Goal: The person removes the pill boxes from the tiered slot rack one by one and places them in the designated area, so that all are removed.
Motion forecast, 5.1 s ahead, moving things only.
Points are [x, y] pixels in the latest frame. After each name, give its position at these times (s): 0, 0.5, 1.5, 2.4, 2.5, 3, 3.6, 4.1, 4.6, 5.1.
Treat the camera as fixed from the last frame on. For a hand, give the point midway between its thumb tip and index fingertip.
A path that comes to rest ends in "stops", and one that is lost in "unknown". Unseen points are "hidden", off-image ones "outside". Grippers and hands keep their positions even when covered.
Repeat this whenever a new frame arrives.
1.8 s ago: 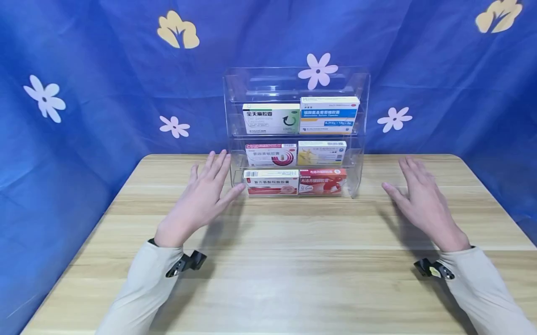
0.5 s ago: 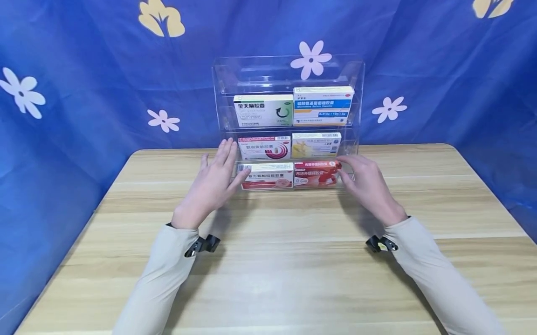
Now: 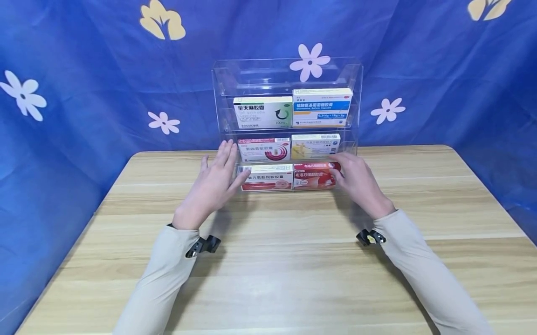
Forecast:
red pill box: [316, 176] [316, 176] [317, 176] [321, 167] [322, 167] [322, 168] [324, 162] [323, 165] [323, 179] [320, 194]
right hand: [316, 163] [318, 166] [321, 166] [328, 159] [328, 159] [331, 159] [332, 156] [332, 156] [332, 166] [327, 180]

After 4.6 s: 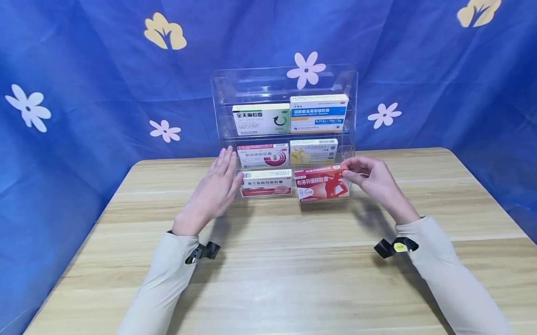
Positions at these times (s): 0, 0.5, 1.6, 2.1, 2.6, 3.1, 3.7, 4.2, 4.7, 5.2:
red pill box: [321, 183] [319, 198] [319, 203] [319, 205] stops
right hand: [330, 170] [326, 184] [326, 197] [325, 201] [323, 201] [326, 199] [313, 192] [298, 188] [285, 180] [280, 180]

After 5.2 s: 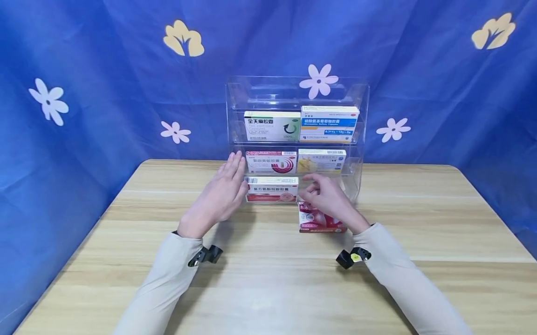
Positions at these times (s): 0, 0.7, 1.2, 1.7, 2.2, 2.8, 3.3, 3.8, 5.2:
right hand: [287, 186] [284, 187] [284, 184] [281, 183] [279, 183] [277, 182] [276, 183] [276, 185] [286, 178]

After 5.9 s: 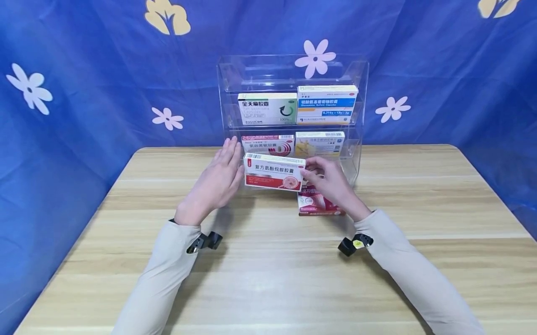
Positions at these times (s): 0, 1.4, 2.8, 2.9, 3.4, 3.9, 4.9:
white pill box with red band: [274, 173] [267, 198] [267, 202] [268, 202] stops
right hand: [289, 169] [277, 185] [265, 211] [266, 214] [269, 215] [278, 187] [324, 131]

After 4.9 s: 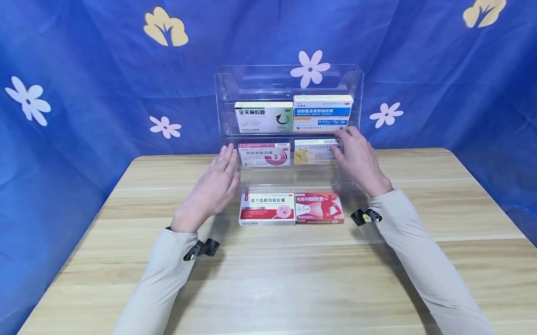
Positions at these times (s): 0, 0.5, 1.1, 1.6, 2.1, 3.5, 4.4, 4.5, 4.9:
yellow and white pill box: [318, 151] [318, 152] [316, 150] [314, 153] [314, 152] [326, 184] [328, 231] stops
right hand: [320, 139] [319, 142] [319, 140] [318, 144] [318, 144] [338, 179] [336, 221] [335, 224] [334, 227]

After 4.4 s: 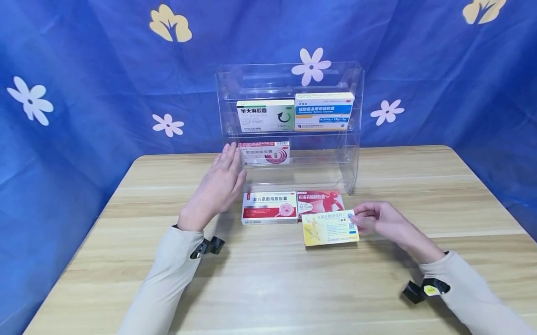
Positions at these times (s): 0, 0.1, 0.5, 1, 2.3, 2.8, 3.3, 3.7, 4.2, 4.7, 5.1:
right hand: [337, 219] [337, 221] [335, 225] [335, 224] [340, 201] [317, 169] [290, 151] [280, 148] [272, 147] [273, 147] [277, 144]

